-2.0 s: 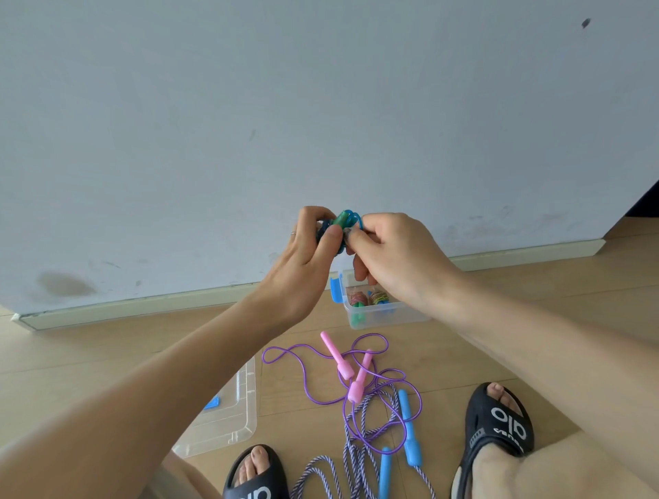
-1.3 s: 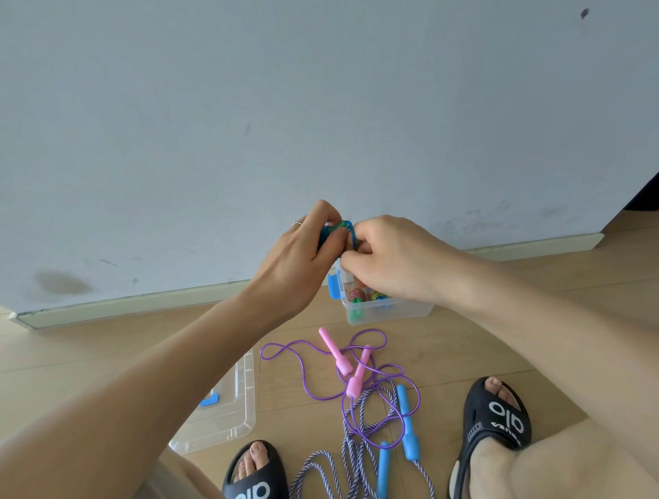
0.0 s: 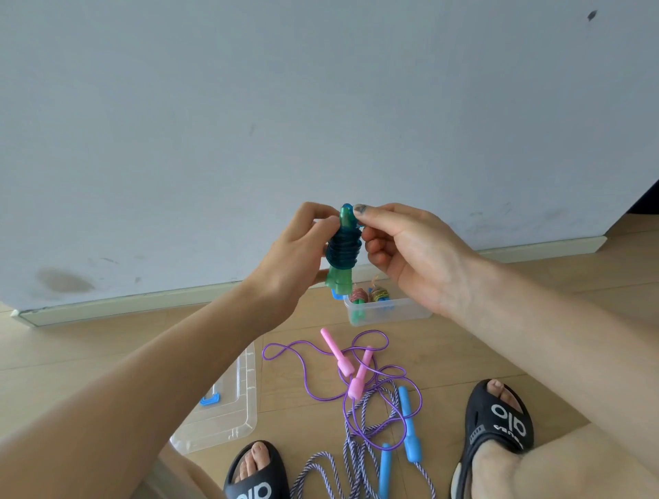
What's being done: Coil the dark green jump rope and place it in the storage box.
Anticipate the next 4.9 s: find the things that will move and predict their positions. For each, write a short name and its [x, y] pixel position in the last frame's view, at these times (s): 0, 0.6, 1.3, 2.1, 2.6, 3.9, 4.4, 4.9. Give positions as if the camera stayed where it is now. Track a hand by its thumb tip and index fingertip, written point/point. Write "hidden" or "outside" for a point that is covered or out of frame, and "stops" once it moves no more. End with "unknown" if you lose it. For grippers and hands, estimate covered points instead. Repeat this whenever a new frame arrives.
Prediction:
dark green jump rope with green handles: [343, 250] [330, 243] [361, 258] [345, 233] [351, 231] [350, 231] [377, 225] [387, 242]
left hand: [338, 221]/[352, 221] [322, 223]/[339, 226] [342, 228]/[346, 233] [316, 221]/[320, 226] [321, 224]/[320, 238] [327, 245]/[329, 250] [351, 251]/[349, 267] [343, 254]/[336, 264]
right hand: [354, 212]/[360, 221] [342, 212]/[352, 221] [352, 212]/[377, 223] [335, 256]/[330, 213] [344, 258]/[342, 237] [366, 247]/[367, 232] [371, 252]/[379, 234] [379, 263]/[387, 252]

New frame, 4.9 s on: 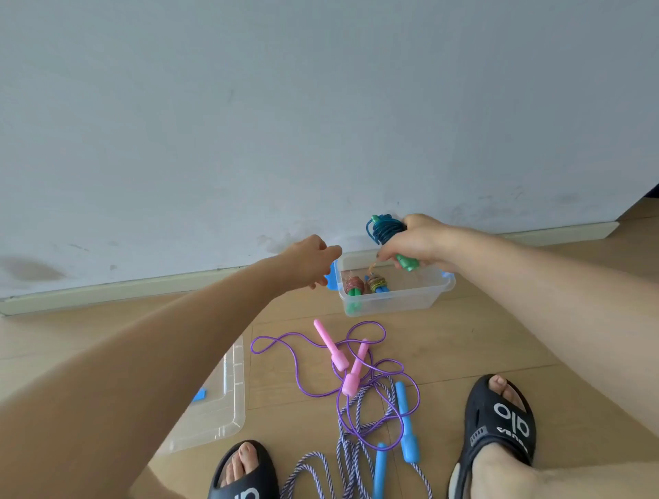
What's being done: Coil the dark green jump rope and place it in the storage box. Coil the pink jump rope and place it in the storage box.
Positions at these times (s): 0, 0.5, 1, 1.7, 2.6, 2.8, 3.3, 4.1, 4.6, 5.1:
dark green jump rope with green handles: [389, 233] [404, 262] [398, 280] [407, 280] stops
pink-handled jump rope with purple cord: [346, 366] [346, 366] [346, 366] [346, 368] [340, 351] [348, 307] [340, 282] [307, 267] [305, 260] [318, 241]
left hand: [338, 247]/[330, 257] [375, 277]/[371, 283] [379, 278]/[376, 282] [321, 381]/[338, 357] [330, 331]/[323, 341] [350, 289]/[343, 300] [368, 267]/[369, 299] [321, 307]/[318, 301] [333, 257]/[310, 271] [337, 281]/[311, 264]
right hand: [380, 257]/[389, 243] [399, 273]/[403, 267] [401, 274]/[405, 274] [366, 363]/[356, 357] [373, 355]/[372, 355] [372, 313]/[367, 319] [372, 302]/[348, 302] [363, 264]/[376, 248] [362, 290]/[340, 262] [336, 213]/[344, 236]

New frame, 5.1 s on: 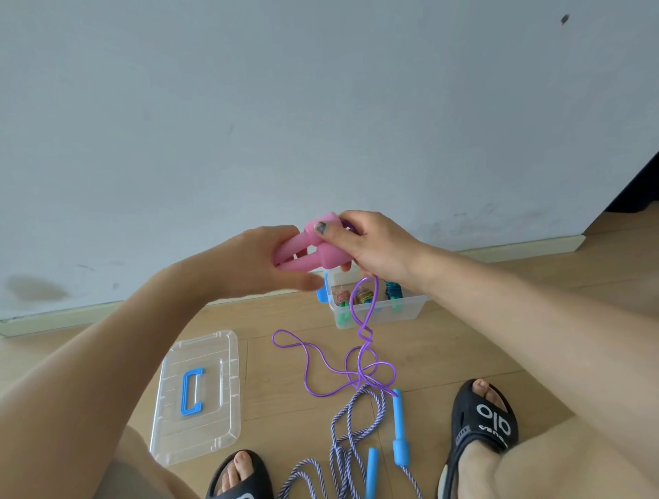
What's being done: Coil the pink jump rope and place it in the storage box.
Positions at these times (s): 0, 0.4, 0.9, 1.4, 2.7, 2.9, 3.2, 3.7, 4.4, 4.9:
pink-handled jump rope with purple cord: [306, 251] [302, 232] [260, 196] [300, 248] [312, 236] [278, 214] [282, 259] [356, 298] [288, 224] [338, 293]
left hand: [320, 279]/[298, 267] [305, 245]/[280, 244] [281, 218]/[266, 220] [294, 266]/[280, 252] [312, 269]/[295, 261] [270, 245]/[266, 243] [259, 269]/[264, 263] [339, 315]/[326, 300] [274, 235]/[258, 250] [309, 282]/[301, 286]
right hand: [318, 222]/[326, 243] [336, 202]/[338, 244] [341, 227]/[340, 199] [298, 275]/[327, 290] [332, 241]/[337, 259] [311, 241]/[314, 282] [295, 267]/[337, 281] [312, 227]/[365, 241] [301, 271]/[318, 288] [296, 245]/[350, 239]

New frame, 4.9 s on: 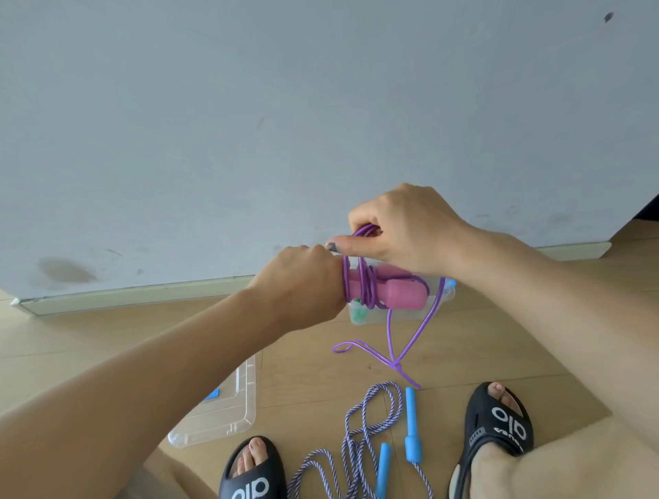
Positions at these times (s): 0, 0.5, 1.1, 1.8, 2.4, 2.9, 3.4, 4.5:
pink-handled jump rope with purple cord: [367, 286] [345, 217] [326, 283] [335, 224] [337, 295] [348, 237] [316, 270] [317, 258]
left hand: [336, 274]/[329, 278] [323, 243]/[307, 240] [306, 277]/[302, 277] [326, 248]/[307, 249] [319, 284]/[316, 289] [340, 275]/[322, 264] [292, 275]/[291, 260] [304, 282]/[304, 266]
right hand: [329, 237]/[382, 233] [364, 253]/[380, 264] [310, 246]/[345, 267] [351, 250]/[360, 273] [297, 247]/[351, 258] [356, 234]/[377, 251] [329, 244]/[385, 258] [332, 262]/[367, 279]

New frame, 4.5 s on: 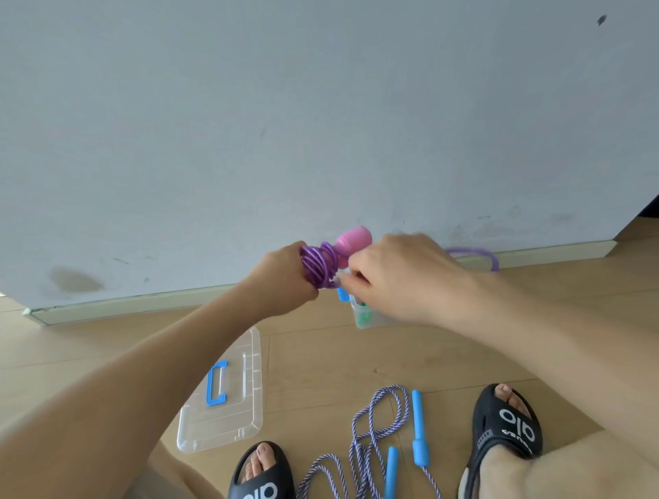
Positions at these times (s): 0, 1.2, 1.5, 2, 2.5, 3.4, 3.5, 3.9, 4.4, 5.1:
pink-handled jump rope with purple cord: [322, 263] [328, 240] [324, 244] [331, 237] [332, 233] [337, 236] [339, 236] [341, 239] [345, 242] [345, 230]
left hand: [310, 287]/[309, 271] [355, 244]/[338, 274] [346, 255]/[313, 257] [355, 246]/[324, 256] [359, 246]/[346, 222] [349, 226]/[340, 233] [352, 226]/[339, 234] [353, 231]/[346, 233] [354, 215]/[348, 236] [366, 229]/[343, 227]
right hand: [337, 267]/[372, 283] [370, 255]/[349, 253] [361, 244]/[346, 255] [345, 229]/[353, 238] [343, 220]/[355, 222] [365, 201]/[364, 201] [364, 202]/[365, 206] [364, 211]/[368, 210] [378, 206]/[368, 200] [374, 215]/[381, 201]

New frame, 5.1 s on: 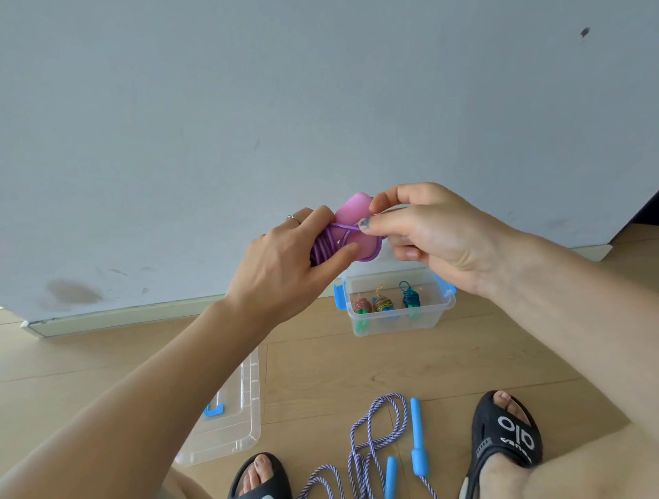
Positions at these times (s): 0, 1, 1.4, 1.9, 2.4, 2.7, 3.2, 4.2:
pink-handled jump rope with purple cord: [334, 242] [347, 253] [359, 270] [354, 268] [353, 261] [354, 269] [350, 264] [407, 269]
left hand: [354, 241]/[332, 238] [367, 257]/[340, 252] [375, 275]/[350, 269] [365, 269]/[343, 269] [357, 234]/[364, 210] [358, 236]/[348, 233] [329, 227]/[329, 248] [386, 263]/[391, 262]
right hand: [362, 227]/[368, 212] [364, 231]/[364, 230] [364, 231]/[370, 221] [352, 226]/[366, 216] [362, 197]/[346, 226] [366, 191]/[360, 236] [372, 194]/[357, 231] [392, 253]/[404, 260]

